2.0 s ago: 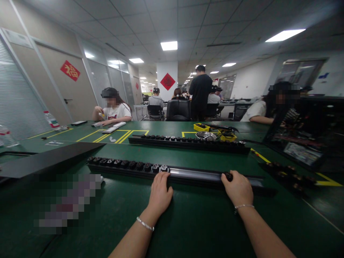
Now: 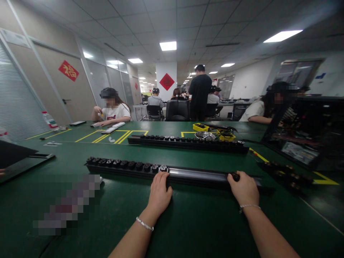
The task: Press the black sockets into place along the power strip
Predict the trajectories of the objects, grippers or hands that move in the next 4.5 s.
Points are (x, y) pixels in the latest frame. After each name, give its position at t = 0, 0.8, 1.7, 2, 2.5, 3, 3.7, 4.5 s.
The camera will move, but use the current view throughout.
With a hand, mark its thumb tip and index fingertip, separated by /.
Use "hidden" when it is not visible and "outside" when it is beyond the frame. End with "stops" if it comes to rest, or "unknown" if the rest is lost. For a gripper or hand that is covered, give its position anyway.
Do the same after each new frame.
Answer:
black socket module: (236, 176) (238, 177) (241, 177) (242, 177) (243, 177) (244, 177) (247, 178) (250, 178)
right hand: (230, 174)/(235, 174) (233, 174)/(239, 174) (235, 174)/(240, 175) (236, 174)/(241, 175) (237, 174)/(242, 175) (238, 174)/(243, 175) (240, 175)/(246, 176) (243, 175)/(249, 176)

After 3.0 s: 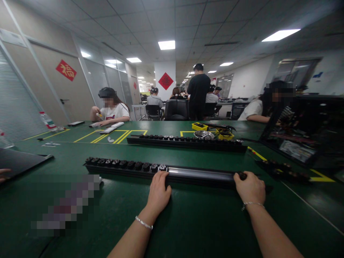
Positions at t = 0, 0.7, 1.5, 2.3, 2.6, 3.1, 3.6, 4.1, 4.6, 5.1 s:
black socket module: (242, 176) (245, 176) (248, 176) (252, 177) (253, 177) (255, 177) (257, 177) (261, 177) (263, 178) (265, 178)
right hand: (236, 173)/(241, 174) (239, 173)/(244, 174) (242, 173)/(247, 175) (245, 174)/(249, 176) (247, 174)/(251, 176) (249, 174)/(253, 175) (251, 175)/(255, 175) (254, 175)/(258, 175) (256, 175)/(260, 175) (258, 175)/(263, 176)

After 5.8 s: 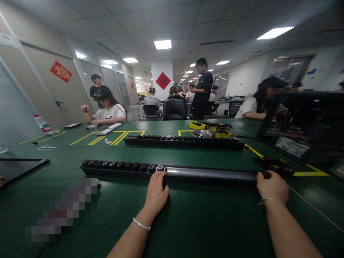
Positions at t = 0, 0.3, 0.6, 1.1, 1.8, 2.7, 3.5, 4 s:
black socket module: (267, 175) (284, 178) (290, 181) (297, 183) hidden hidden hidden hidden
right hand: (259, 172)/(264, 173) (275, 176)/(281, 176) (281, 181)/(290, 179) (289, 178)/(295, 181) (218, 178)/(216, 174) (216, 180)/(216, 180) (216, 182)/(217, 182) (214, 183)/(213, 177)

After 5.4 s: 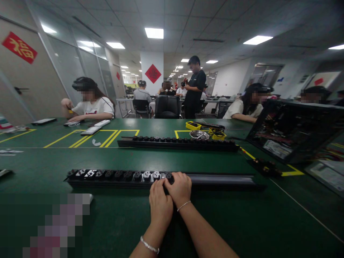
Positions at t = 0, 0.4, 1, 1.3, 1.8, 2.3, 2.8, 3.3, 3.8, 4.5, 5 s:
black socket module: (169, 177) (172, 176) (173, 177) (173, 176) (174, 177) (175, 176) (176, 176) (178, 176) (178, 176) (181, 176) (182, 175)
left hand: (164, 196)/(165, 180) (166, 195)/(166, 180) (167, 197)/(166, 179) (167, 198)/(166, 180) (168, 196)/(168, 180) (169, 197)/(168, 180) (169, 195)/(168, 180) (171, 195)/(168, 180) (170, 197)/(169, 179) (170, 197)/(171, 180) (172, 197)/(174, 180)
right hand: (168, 178)/(171, 177) (170, 178)/(174, 177) (172, 177)/(174, 174) (172, 177)/(174, 174) (173, 177)/(176, 172) (174, 177)/(176, 173) (174, 177)/(177, 172) (175, 177)/(178, 172) (176, 177)/(179, 173) (180, 176)/(181, 173) (180, 175)/(182, 172)

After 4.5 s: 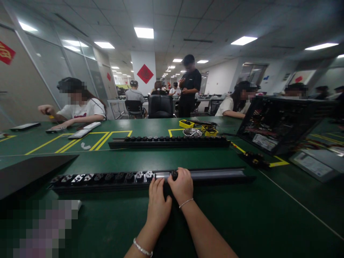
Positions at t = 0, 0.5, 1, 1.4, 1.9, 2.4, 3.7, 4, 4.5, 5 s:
black socket module: (174, 174) (175, 173) (175, 173) (178, 173) (180, 173) (181, 173) (183, 173) (185, 172) stops
right hand: (173, 175)/(175, 171) (174, 173)/(176, 170) (173, 173)/(176, 171) (176, 173)/(179, 169) (178, 173)/(181, 170) (179, 173)/(182, 171) (181, 173)/(183, 171) (183, 173)/(185, 170) stops

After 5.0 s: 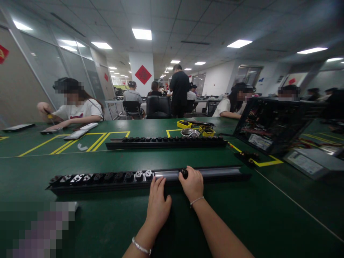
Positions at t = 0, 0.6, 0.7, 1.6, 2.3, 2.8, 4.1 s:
black socket module: (184, 173) (187, 172) (187, 172) (189, 172) (190, 172) (191, 171) (193, 172)
right hand: (182, 173)/(184, 171) (184, 172)/(186, 171) (185, 172)/(187, 170) (186, 172)/(188, 171) (188, 172)/(190, 171) (188, 172)/(191, 168) (190, 172)/(192, 171)

